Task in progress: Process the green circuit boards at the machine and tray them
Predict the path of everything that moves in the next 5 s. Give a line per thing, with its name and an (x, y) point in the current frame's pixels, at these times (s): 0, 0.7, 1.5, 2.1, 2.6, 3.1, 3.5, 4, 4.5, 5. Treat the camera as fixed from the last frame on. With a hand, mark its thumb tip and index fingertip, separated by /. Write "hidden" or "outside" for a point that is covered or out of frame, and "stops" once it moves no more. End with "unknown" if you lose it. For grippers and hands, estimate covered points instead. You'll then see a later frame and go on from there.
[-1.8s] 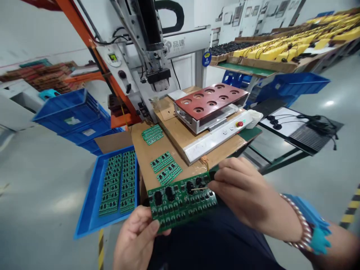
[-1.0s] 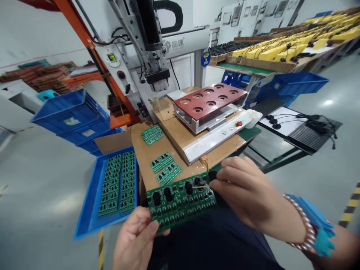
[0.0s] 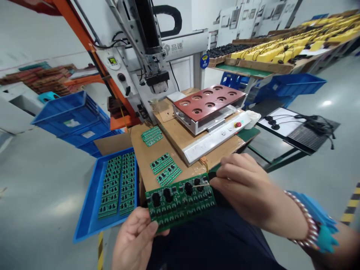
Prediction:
left hand: (157, 218)/(151, 223) (159, 221)/(151, 222) (159, 220)/(151, 221) (159, 221)/(152, 222) (158, 219)/(150, 220) (157, 222)/(151, 222) (158, 220)/(152, 222) (155, 218)/(147, 218) (155, 220)/(147, 219) (153, 221)/(146, 216)
right hand: (224, 188)/(212, 190) (219, 184)/(209, 189) (218, 190)/(211, 195) (219, 187)/(210, 191) (221, 187)/(212, 190) (215, 190)/(209, 192) (220, 186)/(211, 190) (220, 191)/(212, 195) (225, 189)/(212, 192) (226, 181)/(217, 186)

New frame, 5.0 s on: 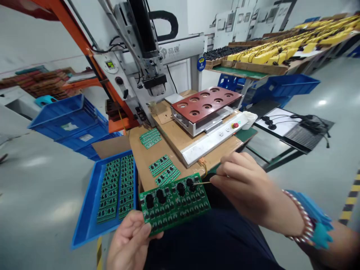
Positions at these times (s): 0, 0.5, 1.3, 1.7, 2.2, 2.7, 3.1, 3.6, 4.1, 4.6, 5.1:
right hand: (223, 182)/(213, 187) (223, 184)/(213, 188) (221, 185)/(211, 188) (221, 186)/(212, 189) (226, 189)/(216, 192) (223, 189)/(214, 193) (222, 185)/(213, 189) (222, 180)/(215, 186) (222, 179)/(216, 186) (222, 184)/(214, 189) (219, 183)/(212, 188)

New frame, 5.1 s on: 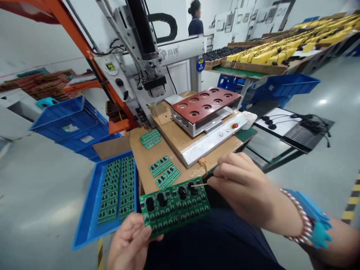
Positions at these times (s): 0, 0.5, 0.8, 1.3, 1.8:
right hand: (219, 184)/(212, 189) (222, 182)/(213, 187) (224, 181)/(215, 186) (223, 186)/(214, 191) (226, 189)/(215, 193)

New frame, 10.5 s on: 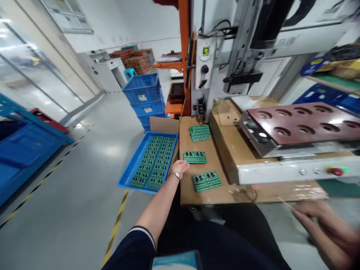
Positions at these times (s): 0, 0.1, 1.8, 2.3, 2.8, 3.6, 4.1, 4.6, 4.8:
green circuit board with black blobs: (195, 157) (200, 157) (205, 163) stops
thin wooden stick: hidden (285, 204) (327, 146) (296, 116) (291, 118) stops
green circuit board: (200, 132) (200, 132) (204, 129) (207, 125) (211, 138) (247, 160) (239, 116) (255, 94) (265, 90)
left hand: (186, 158)/(187, 158) (191, 158)/(192, 158) (200, 129)/(198, 129) (200, 131)/(199, 132) (208, 150)/(209, 152) (229, 177)/(227, 171) (216, 123)/(219, 119) (237, 99)/(237, 99) (245, 96)/(245, 96)

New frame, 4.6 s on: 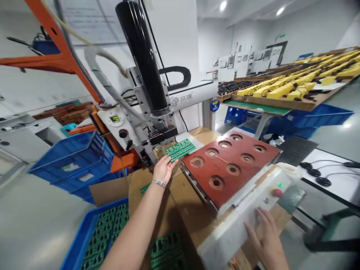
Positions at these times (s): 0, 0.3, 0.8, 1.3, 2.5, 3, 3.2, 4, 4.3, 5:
green circuit board: (180, 149) (186, 143) (187, 142) (187, 141) (186, 141) (186, 140) (186, 140) (185, 140) (185, 144) (185, 143)
left hand: (169, 154)/(170, 154) (175, 148)/(176, 148) (176, 147)/(176, 147) (176, 147)/(176, 147) (175, 146)/(174, 146) (174, 145)/(174, 145) (175, 144)/(175, 145) (174, 145)/(173, 145) (173, 150)/(172, 150) (173, 150)/(172, 150)

